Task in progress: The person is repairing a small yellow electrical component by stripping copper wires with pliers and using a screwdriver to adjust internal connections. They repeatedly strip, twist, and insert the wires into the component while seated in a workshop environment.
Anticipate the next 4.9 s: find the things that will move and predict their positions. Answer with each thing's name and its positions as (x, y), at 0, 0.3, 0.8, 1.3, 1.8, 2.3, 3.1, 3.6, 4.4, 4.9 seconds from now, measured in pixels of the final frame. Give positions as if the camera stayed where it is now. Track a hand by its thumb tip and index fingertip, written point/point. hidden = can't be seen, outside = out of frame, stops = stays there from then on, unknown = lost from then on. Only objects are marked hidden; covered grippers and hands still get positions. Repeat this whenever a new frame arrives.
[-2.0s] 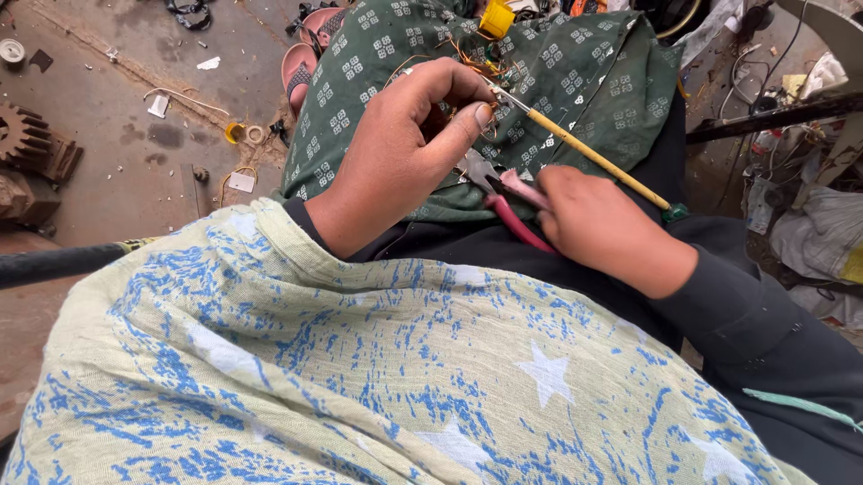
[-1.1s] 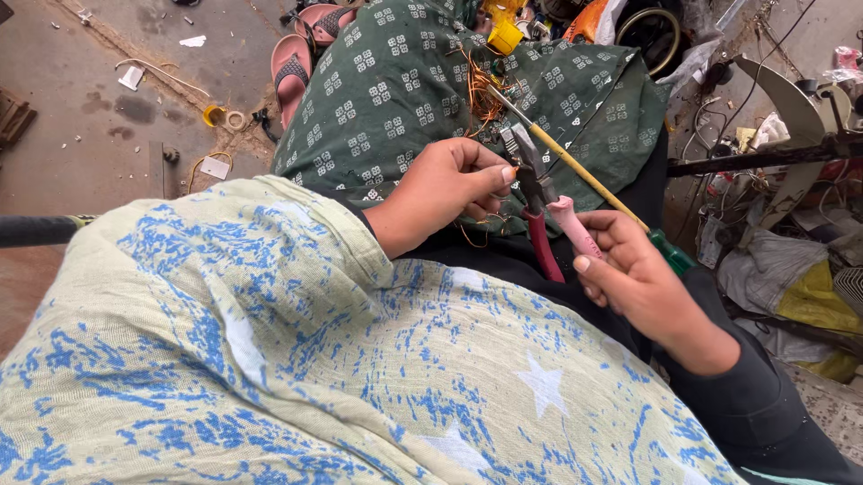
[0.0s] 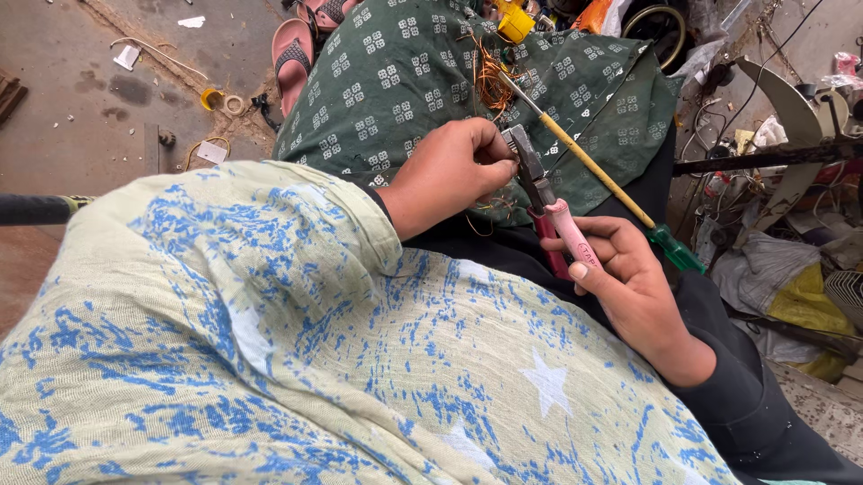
pliers with pink and red handles: (547, 210) (547, 215) (550, 215) (551, 225) (566, 212) (575, 219) (561, 216) (564, 220) (591, 224) (594, 227)
copper wire strand: (512, 159) (514, 166) (522, 161) (522, 168) (546, 169) (566, 186) (545, 172) (546, 185) (557, 205) (561, 211)
left hand: (512, 167)/(501, 165) (520, 169)/(510, 167) (525, 167)/(516, 161) (519, 182)/(513, 169) (544, 179)/(542, 167) (559, 196)/(555, 184) (543, 180)/(533, 177) (545, 192)/(532, 183) (574, 244)/(551, 207) (600, 247)/(602, 239)
right hand: (579, 267)/(575, 223) (567, 276)/(571, 222) (564, 277)/(570, 215) (559, 279)/(566, 223) (551, 248)/(540, 213) (550, 241)/(545, 246) (547, 257)/(551, 226) (554, 264)/(558, 231) (559, 257)/(552, 248) (576, 291)/(542, 257)

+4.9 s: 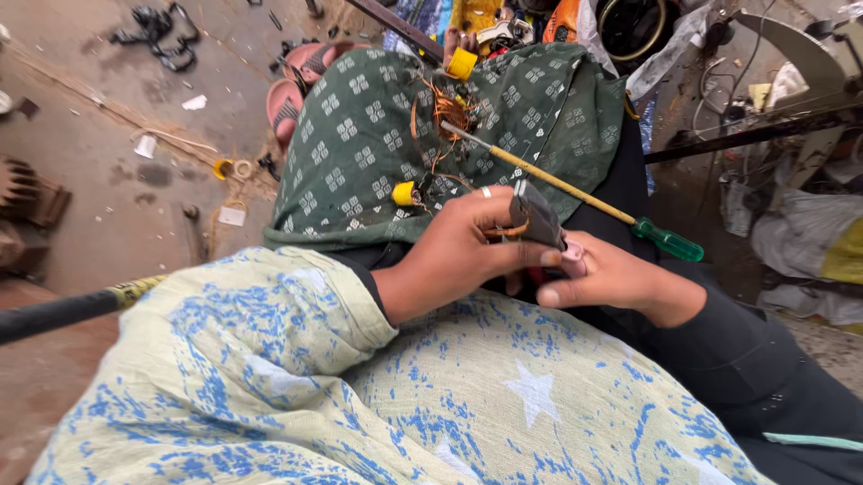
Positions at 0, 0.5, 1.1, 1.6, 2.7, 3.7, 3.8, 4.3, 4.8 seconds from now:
pliers with pink and red handles: (547, 236) (577, 212) (555, 209) (578, 194) (566, 202) (611, 201) (602, 196) (594, 192) (562, 200)
copper wire strand: (506, 232) (559, 191) (543, 202) (555, 136) (554, 140) (581, 151) (584, 163) (560, 147) (547, 135)
left hand: (547, 259)/(550, 249) (658, 273)/(645, 260) (612, 218)/(598, 261) (560, 146)/(555, 126) (546, 144)/(548, 131) (568, 157)/(575, 166) (555, 153)/(563, 167) (550, 145)/(557, 152) (545, 146)/(526, 147)
right hand: (548, 298)/(515, 270) (546, 303)/(530, 279) (531, 290)/(520, 287) (562, 242)/(545, 212) (572, 251)/(550, 195) (581, 236)/(599, 173) (586, 251)/(575, 197) (583, 244)/(573, 187) (573, 250)/(572, 177)

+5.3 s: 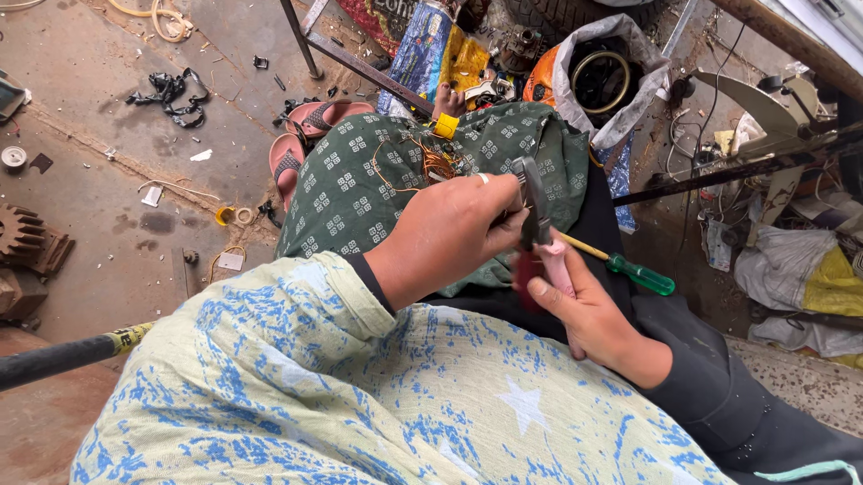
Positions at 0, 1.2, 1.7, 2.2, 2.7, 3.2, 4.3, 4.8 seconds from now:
pliers with pink and red handles: (541, 240) (548, 230) (745, 3) (693, 55) (565, 240) (535, 244) stops
copper wire strand: (523, 205) (509, 251) (483, 260) (448, 181) (439, 178) (498, 214) (477, 195) (495, 187)
left hand: (521, 225)/(506, 212) (509, 238)/(508, 244) (485, 247)/(476, 254) (452, 197)/(453, 193) (439, 183)/(435, 180) (485, 221)/(486, 210) (500, 228)/(472, 179) (486, 220)/(494, 198)
right hand: (538, 281)/(535, 228) (551, 264)/(527, 237) outside (720, 66)/(703, 59) (560, 291)/(563, 225) (473, 228)/(449, 173) (473, 217)/(490, 198) (506, 172)/(491, 155)

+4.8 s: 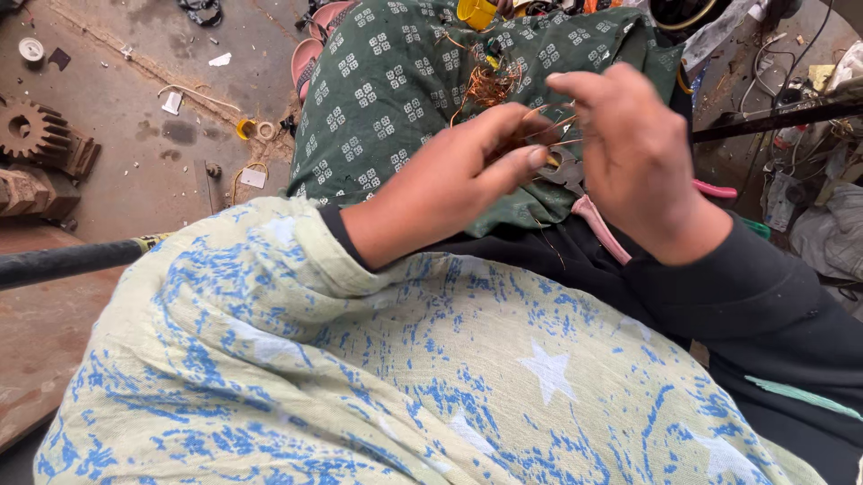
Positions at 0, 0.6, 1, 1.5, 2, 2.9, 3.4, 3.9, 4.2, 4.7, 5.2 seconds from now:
tangled bundle of copper wire: (487, 88) (487, 88) (487, 88) (487, 88) (690, 89) (521, 125) (521, 125) (742, 117) (583, 208) (668, 148) (653, 153)
copper wire strand: (556, 125) (574, 109) (571, 103) (609, 96) (806, 108) (737, 174) (573, 212) hidden hidden hidden hidden
small yellow electrical component: hidden (483, 157) (505, 176) (491, 194) (361, 174) (529, 222) (513, 206) (507, 190) (515, 191) hidden hidden
left hand: (540, 166)/(551, 139) (504, 176)/(506, 124) (527, 186)/(503, 129) (521, 217)/(510, 169) (393, 187)/(383, 149) (539, 241)/(545, 223) (545, 219)/(555, 203) (529, 204)/(539, 174) (564, 205)/(571, 185) (494, 106)/(512, 90) (537, 212)/(538, 160)
right hand: (574, 106)/(558, 82) (585, 136)/(573, 159) (600, 120)/(572, 155) (660, 86)/(645, 150) (801, 88)/(772, 137) (837, 167)/(781, 197) (582, 246)/(586, 209) (720, 201)/(724, 159) (554, 235)/(563, 172) (657, 168)/(644, 141) (640, 163)/(637, 138)

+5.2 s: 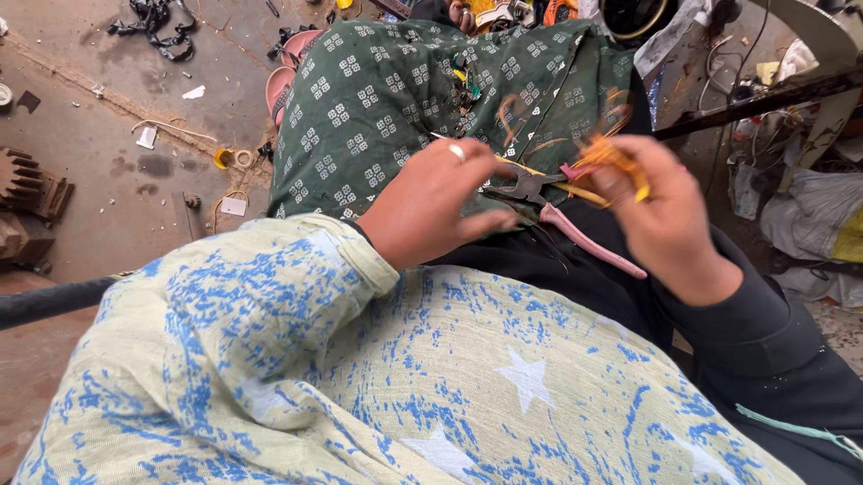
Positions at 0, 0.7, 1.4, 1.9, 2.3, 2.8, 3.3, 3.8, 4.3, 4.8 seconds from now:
tangled bundle of copper wire: (610, 162) (584, 177) (633, 205) (632, 146) (581, 184) (756, 131) (656, 167) (576, 170) (570, 190) (562, 177)
small yellow electrical component: hidden (557, 229) (442, 162) (473, 178) (498, 192) (457, 154) (460, 147) stops
small copper wire loop: hidden hidden hidden (517, 182) (514, 173) (485, 135) hidden hidden hidden (419, 55)
left hand: (505, 223)/(503, 172) (512, 205)/(502, 194) (401, 129)/(421, 116) (508, 173)/(520, 165) (497, 170)/(509, 160) (463, 122)/(470, 107) (340, 43)/(347, 54) (343, 65)/(354, 73) (374, 70)/(349, 70) (598, 142)/(604, 83)
right hand: (602, 170)/(598, 145) (591, 182)/(580, 164) (641, 205)/(615, 193) (632, 167)/(620, 127) (581, 201)/(575, 171) (721, 147)/(721, 125) (634, 181)/(626, 160) (543, 223)/(578, 150) (583, 202)/(570, 172) (562, 191)/(568, 166)

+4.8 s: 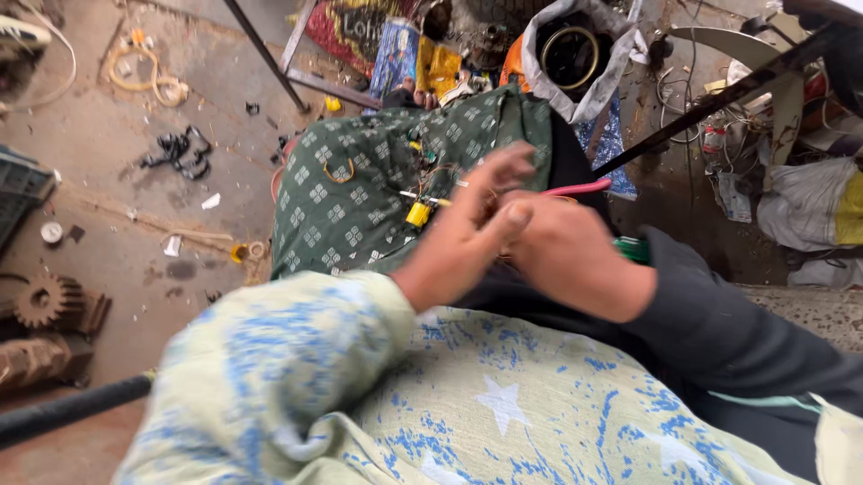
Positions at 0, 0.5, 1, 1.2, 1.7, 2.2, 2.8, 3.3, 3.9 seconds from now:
tangled bundle of copper wire: (500, 233) (486, 224) (470, 214) (463, 244) (461, 220) (460, 198) hidden hidden hidden
left hand: (508, 202)/(506, 153) (450, 159)/(501, 151) (427, 159)/(459, 158) (429, 165)/(468, 138) (439, 158)/(531, 174) (448, 151)/(493, 135) (459, 161)/(499, 128) (424, 152)/(487, 117) (426, 160)/(505, 130)
right hand: (505, 243)/(504, 221) (444, 214)/(454, 201) (448, 217)/(452, 183) (440, 257)/(419, 175) (493, 168)/(474, 156) (479, 186)/(459, 153) (484, 171)/(459, 114) (464, 211)/(434, 163) (453, 280)/(430, 183)

